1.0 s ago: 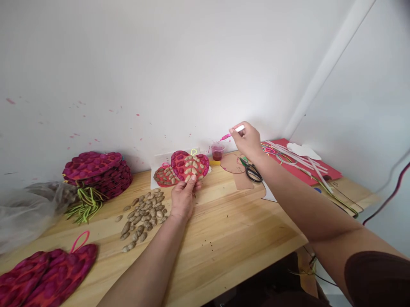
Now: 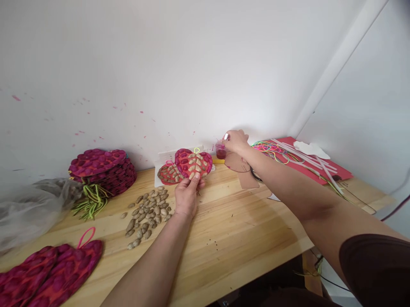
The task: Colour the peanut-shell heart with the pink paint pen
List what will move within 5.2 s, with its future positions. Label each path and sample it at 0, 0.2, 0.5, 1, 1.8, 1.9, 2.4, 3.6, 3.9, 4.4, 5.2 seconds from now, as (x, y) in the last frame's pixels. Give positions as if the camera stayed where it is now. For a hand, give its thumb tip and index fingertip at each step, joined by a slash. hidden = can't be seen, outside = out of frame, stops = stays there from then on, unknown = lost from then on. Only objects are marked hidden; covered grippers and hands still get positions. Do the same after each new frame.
pink peanut-shell heart with yellow loop: (194, 163) (194, 163) (195, 163) (202, 164) (206, 165) stops
pink and white paint pen: (224, 140) (225, 138) (234, 140) (232, 164) (234, 163) (235, 163) (234, 165) (232, 166) (229, 169) stops
left hand: (202, 173)/(198, 177) (202, 172)/(197, 176) (201, 172)/(198, 177) (206, 175)/(202, 180) (208, 177)/(206, 182) (209, 176)/(206, 181) (206, 176)/(204, 183) (209, 177)/(206, 184) (207, 177)/(204, 186) (207, 177)/(202, 186) (206, 177)/(201, 187)
right hand: (221, 140)/(223, 141) (223, 137)/(225, 138) (232, 135)/(235, 139) (231, 161)/(230, 164) (231, 161)/(232, 163) (231, 161)/(233, 163) (232, 162)/(233, 165) (230, 165)/(230, 167) (226, 170)/(226, 172) (227, 171)/(225, 173) (225, 173)/(224, 174)

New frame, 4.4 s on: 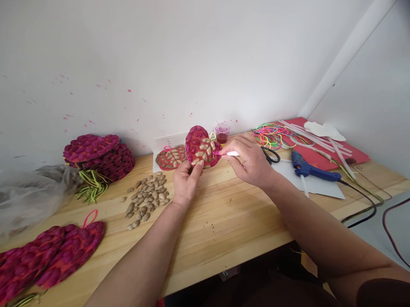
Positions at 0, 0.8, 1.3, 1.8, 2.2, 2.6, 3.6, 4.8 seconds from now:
pink peanut-shell heart with yellow loop: (204, 148) (203, 150) (201, 149) (200, 149) (200, 149) (195, 149) (197, 150) (199, 150)
pink and white paint pen: (227, 153) (225, 154) (224, 158) (223, 158) (222, 159) (222, 157) (228, 150) (232, 146)
left hand: (204, 161)/(200, 171) (203, 161)/(199, 172) (201, 161)/(198, 170) (199, 160)/(197, 169) (199, 160)/(198, 168) (197, 157)/(194, 164) stops
right hand: (225, 154)/(222, 156) (223, 156)/(221, 158) (221, 159)/(222, 163) (221, 160)/(221, 163) (221, 161)/(218, 164) (221, 159)/(219, 161) (227, 150)/(226, 152) (230, 146)/(230, 147)

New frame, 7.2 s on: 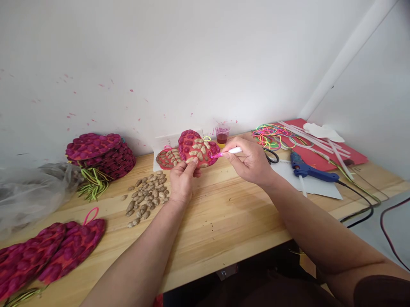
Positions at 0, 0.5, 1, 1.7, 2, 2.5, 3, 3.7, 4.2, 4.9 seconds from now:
pink and white paint pen: (227, 153) (226, 155) (228, 152) (233, 146) (230, 149) stops
right hand: (224, 153)/(226, 155) (222, 156)/(223, 157) (223, 153)/(224, 154) (229, 146)/(230, 147) (228, 147)/(229, 148) (230, 146)/(231, 148) (231, 145)/(232, 147) (231, 145)/(232, 147) (231, 145)/(232, 147) (230, 148)/(231, 151)

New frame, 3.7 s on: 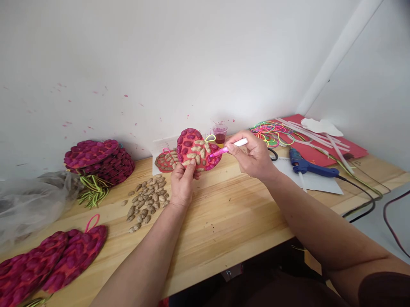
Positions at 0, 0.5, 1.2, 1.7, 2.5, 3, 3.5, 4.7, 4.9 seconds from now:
right hand: (227, 146)/(229, 147) (228, 145)/(229, 147) (226, 148)/(228, 152) stops

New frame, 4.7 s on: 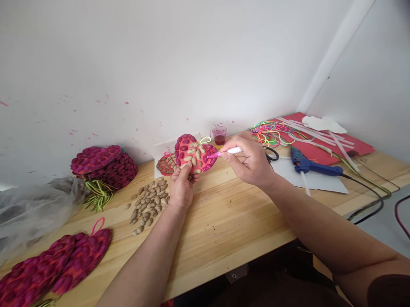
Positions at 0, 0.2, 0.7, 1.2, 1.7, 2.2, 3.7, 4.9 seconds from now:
pink and white paint pen: (225, 153) (226, 152) (224, 154) (224, 155) (225, 153) (225, 152) (222, 156) (219, 160)
left hand: (194, 162)/(191, 166) (193, 161)/(191, 165) (192, 162)/(191, 165) (193, 162)/(190, 165) (197, 163)/(193, 164) (197, 162)/(194, 165) (194, 162)/(193, 165) (200, 164)/(199, 169)
right hand: (222, 153)/(222, 155) (222, 153)/(223, 155) (221, 154)/(222, 155) (220, 158)/(221, 158) (221, 153)/(222, 155) (222, 150)/(225, 154) (220, 152)/(226, 158) (215, 158)/(217, 162)

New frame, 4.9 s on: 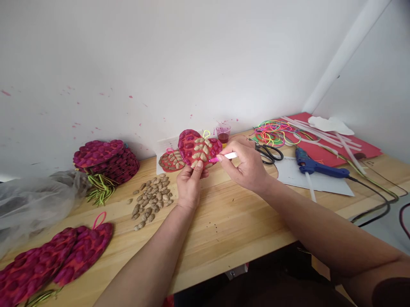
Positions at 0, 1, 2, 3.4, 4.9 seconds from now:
pink and white paint pen: (223, 158) (227, 154) (244, 124) (225, 120) (224, 153)
right hand: (219, 155)/(222, 160) (225, 149)/(227, 153) (245, 119)/(247, 123) (221, 122)/(224, 123) (221, 152)/(222, 152)

